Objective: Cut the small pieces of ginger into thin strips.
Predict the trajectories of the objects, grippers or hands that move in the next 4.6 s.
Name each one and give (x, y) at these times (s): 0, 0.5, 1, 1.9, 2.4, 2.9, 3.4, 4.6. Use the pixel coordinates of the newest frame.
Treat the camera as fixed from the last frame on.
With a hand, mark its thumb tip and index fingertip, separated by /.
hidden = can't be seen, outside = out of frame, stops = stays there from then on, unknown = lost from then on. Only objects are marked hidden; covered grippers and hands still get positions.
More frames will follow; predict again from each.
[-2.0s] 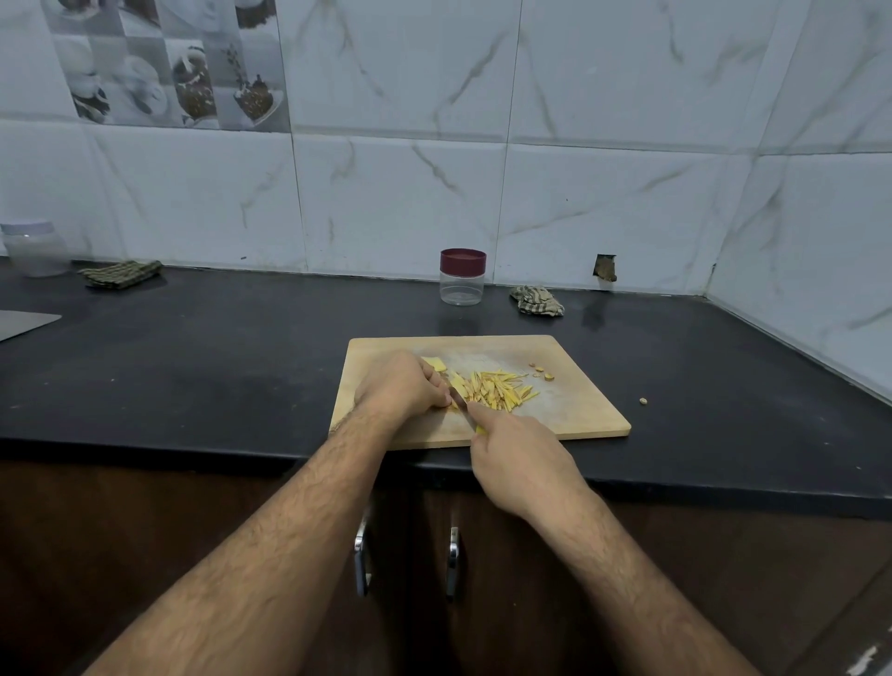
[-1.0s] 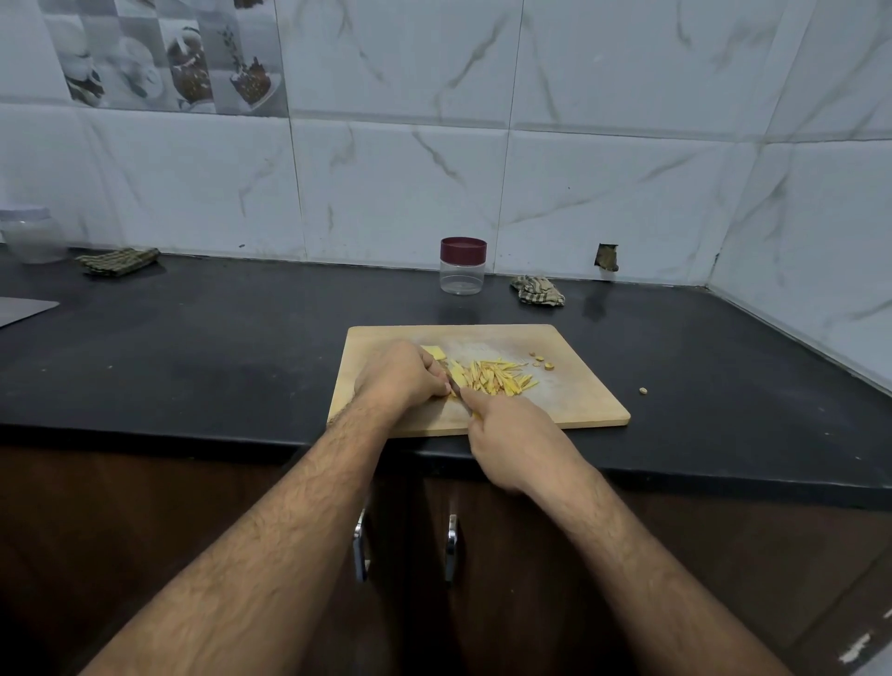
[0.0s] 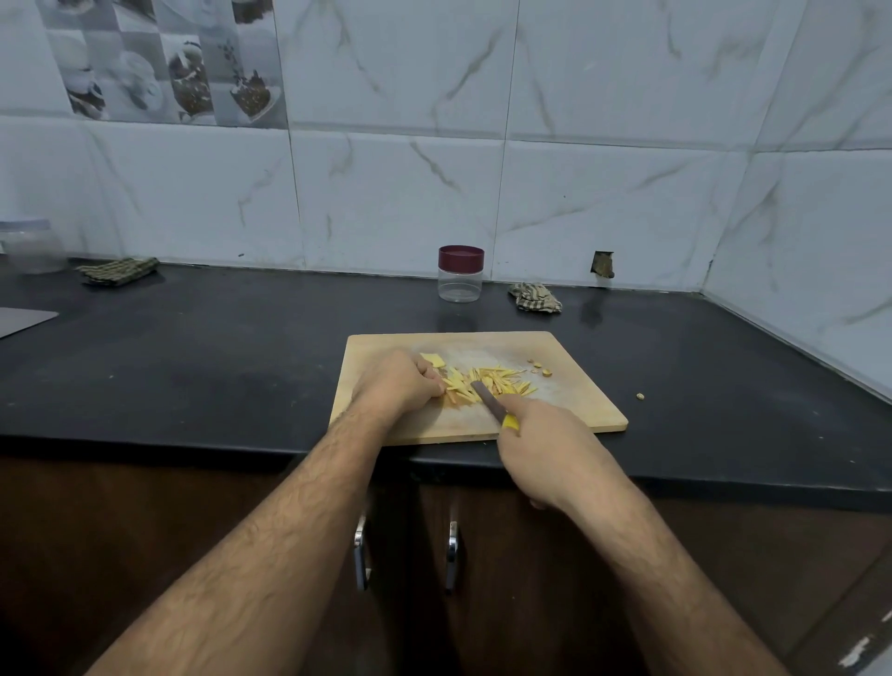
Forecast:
yellow-handled knife: (503, 414) (488, 415) (478, 417) (482, 421) (504, 426) (456, 416) (473, 407) (477, 378)
left hand: (439, 387)/(439, 395) (443, 387)/(435, 395) (447, 385)/(440, 391) (449, 389)/(439, 393) (444, 387)/(439, 393) (408, 362)/(413, 370) (410, 365)/(414, 376) (431, 359)/(431, 365)
right hand: (511, 421)/(484, 376) (498, 424)/(479, 390) (489, 425)/(469, 397) (493, 434)/(469, 406) (512, 435)/(494, 399) (472, 429)/(440, 381) (486, 420)/(468, 388) (489, 398)/(472, 373)

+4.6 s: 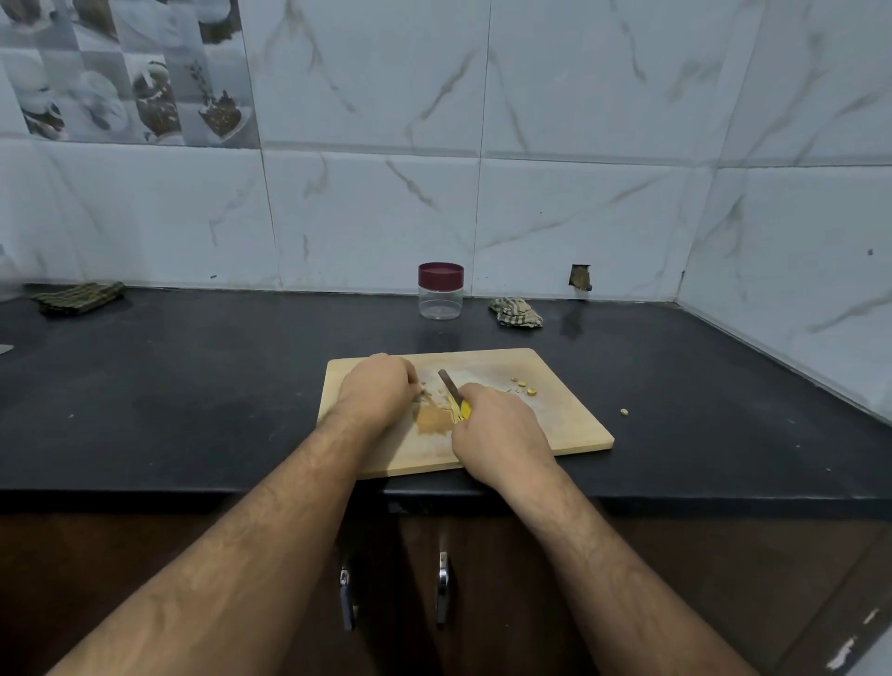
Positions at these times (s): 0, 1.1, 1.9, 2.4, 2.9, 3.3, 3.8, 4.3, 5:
yellow-handled knife: (461, 403) (469, 413) (458, 429) (457, 427) (445, 424) (459, 445) (454, 435) (463, 437) (443, 431)
small ginger slice: (417, 385) (419, 410) (428, 414) stops
left hand: (414, 382)/(414, 388) (414, 391)/(406, 411) (423, 416)/(425, 404) (421, 412)/(427, 405) stops
right hand: (475, 423)/(456, 397) (486, 433)/(464, 401) (472, 441)/(447, 402) (473, 444)/(447, 409) (464, 442)/(440, 419) (484, 466)/(456, 439) (468, 447)/(446, 409) (477, 451)/(456, 411) (459, 447)/(434, 420)

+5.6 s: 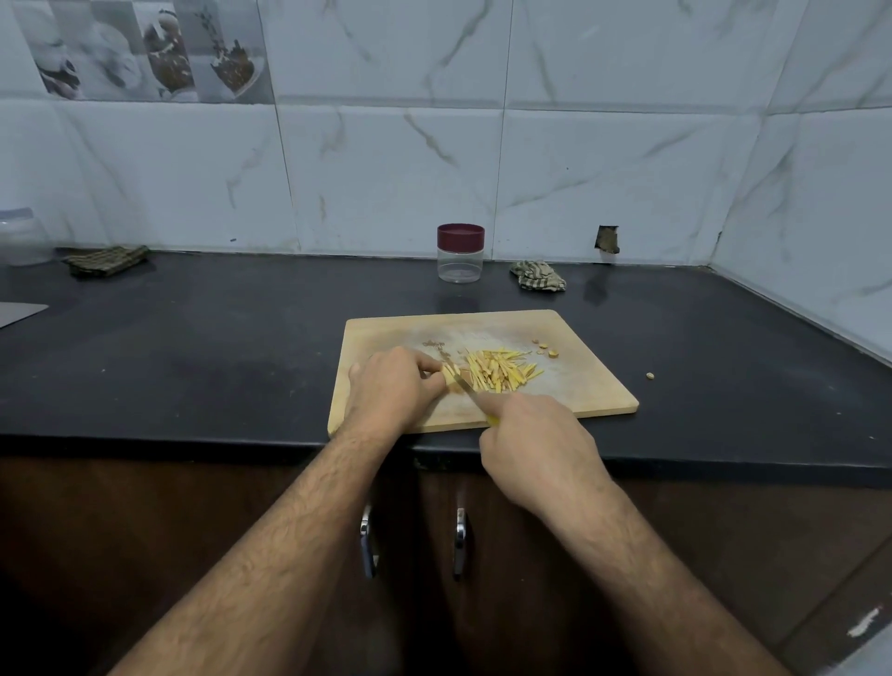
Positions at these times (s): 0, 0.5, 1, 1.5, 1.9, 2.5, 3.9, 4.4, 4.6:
yellow-handled knife: (481, 407) (474, 399) (465, 390) (481, 409) (472, 396) (466, 394) (456, 388) (475, 409) (470, 401)
left hand: (440, 367)/(443, 361) (440, 366)/(448, 366) (437, 368)/(445, 363) (438, 367)/(448, 364) (438, 366)/(447, 364) (436, 367)/(447, 369) (434, 368)/(447, 371) (429, 371)/(440, 381) (428, 374)/(444, 379)
right hand: (500, 420)/(474, 388) (489, 410)/(464, 373) (477, 401)/(455, 376) (496, 420)/(469, 381) (486, 408)/(463, 368) (478, 401)/(458, 364) (470, 405)/(448, 378) (492, 425)/(464, 388) (485, 415)/(462, 371)

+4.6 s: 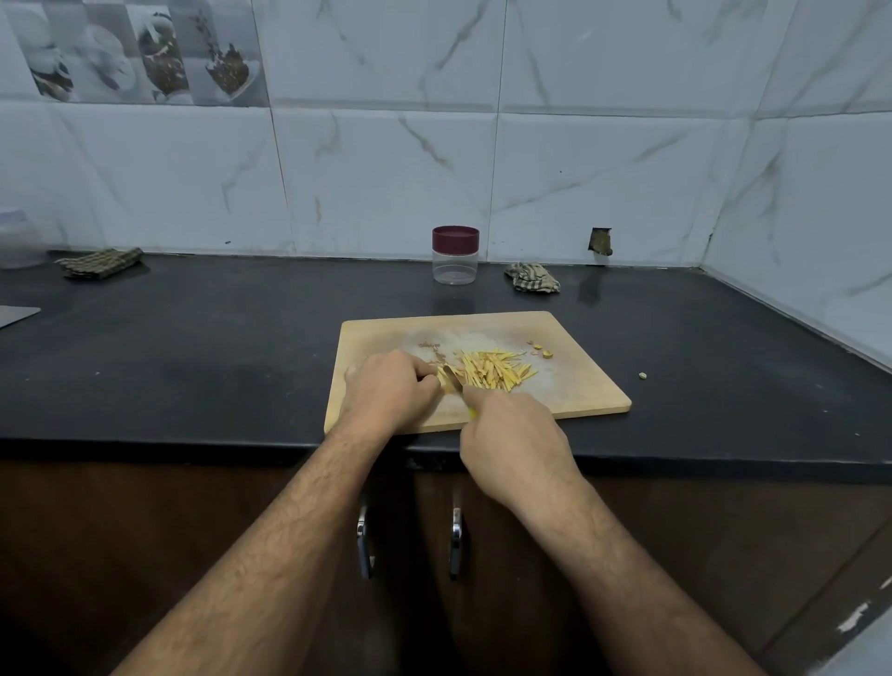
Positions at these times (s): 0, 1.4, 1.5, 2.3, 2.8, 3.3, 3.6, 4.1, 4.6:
yellow-handled knife: (466, 401) (454, 396) (452, 395) (468, 409) (452, 396) (472, 422) (459, 407) (465, 417) (466, 407)
right hand: (481, 415)/(458, 372) (467, 411)/(445, 382) (465, 412)/(443, 384) (482, 424)/(458, 383) (466, 417)/(442, 385) (485, 433)/(457, 394) (470, 419)/(447, 387) (482, 431)/(451, 388) (475, 417)/(458, 373)

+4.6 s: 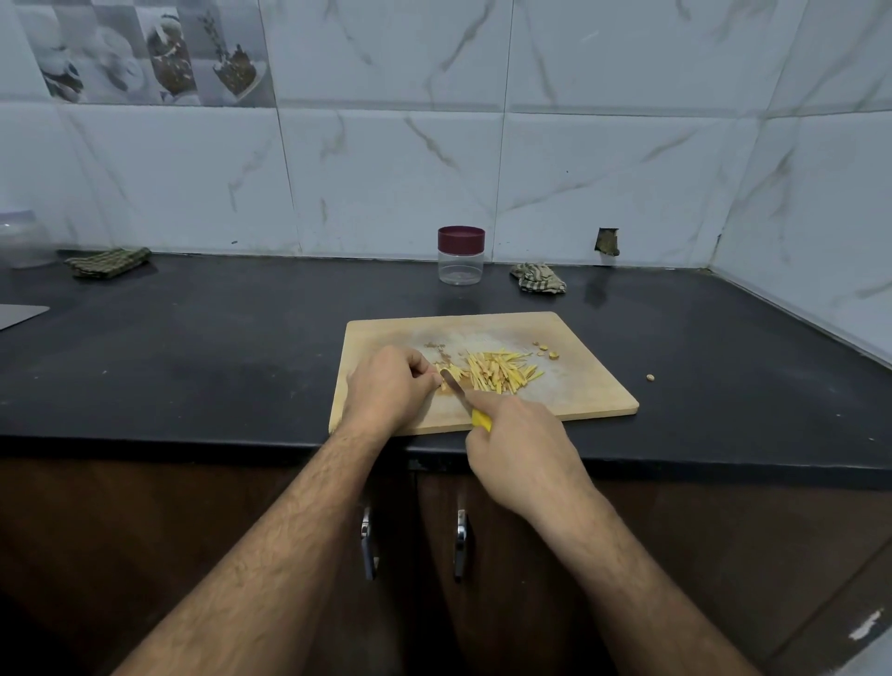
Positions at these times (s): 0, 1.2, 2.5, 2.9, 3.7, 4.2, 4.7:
yellow-handled knife: (471, 408) (480, 419) (474, 406) (486, 421) (599, 360) (588, 360) (586, 356)
left hand: (437, 371)/(431, 384) (435, 373)/(433, 387) (401, 358)/(419, 355) (408, 356)/(420, 359) (449, 373)/(448, 373) (443, 360)/(445, 365) (446, 355)/(446, 350)
right hand: (480, 418)/(463, 374) (491, 425)/(468, 394) (482, 410)/(470, 388) (490, 421)/(478, 402) (594, 362)/(585, 357) (594, 368)/(579, 352) (583, 356)/(582, 337)

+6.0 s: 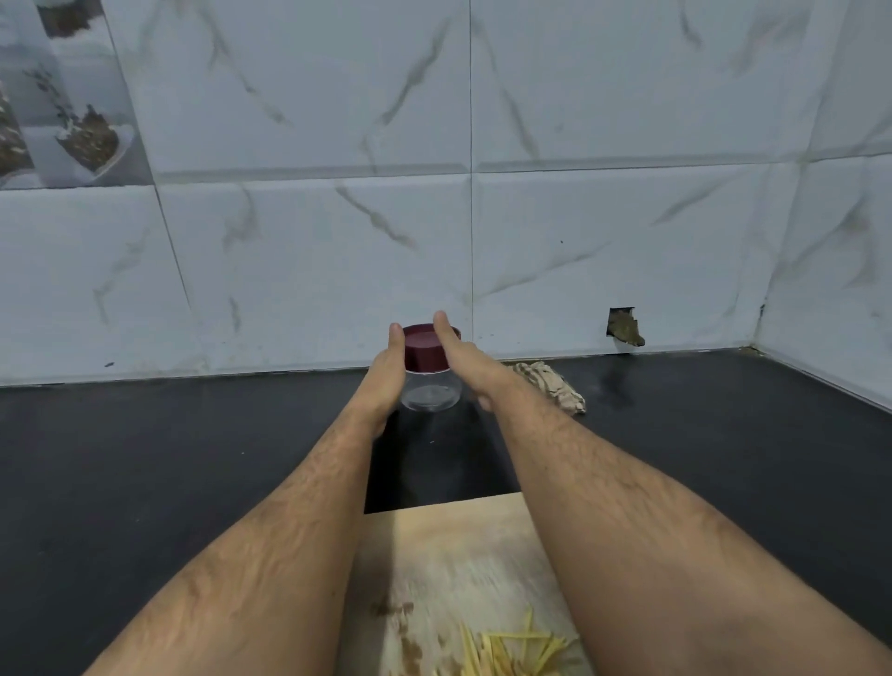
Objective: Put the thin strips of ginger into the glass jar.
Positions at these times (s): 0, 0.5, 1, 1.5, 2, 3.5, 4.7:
clear glass jar: (429, 383) (425, 406) (319, 637) (294, 662) (306, 651) stops
maroon jar lid: (426, 344) (425, 344) (327, 514) (302, 540) (314, 535) (311, 560) (275, 537)
left hand: (396, 318)/(434, 345) (378, 314)/(394, 345) (333, 497)/(298, 419) (341, 602)/(280, 446) (371, 558)/(275, 496) (388, 595)/(278, 504) (317, 445)/(229, 521)
right hand: (431, 309)/(436, 354) (383, 395)/(422, 350) (226, 636)/(310, 511) outside/(346, 517) (279, 637)/(446, 461) outside/(335, 547) outside/(341, 578)

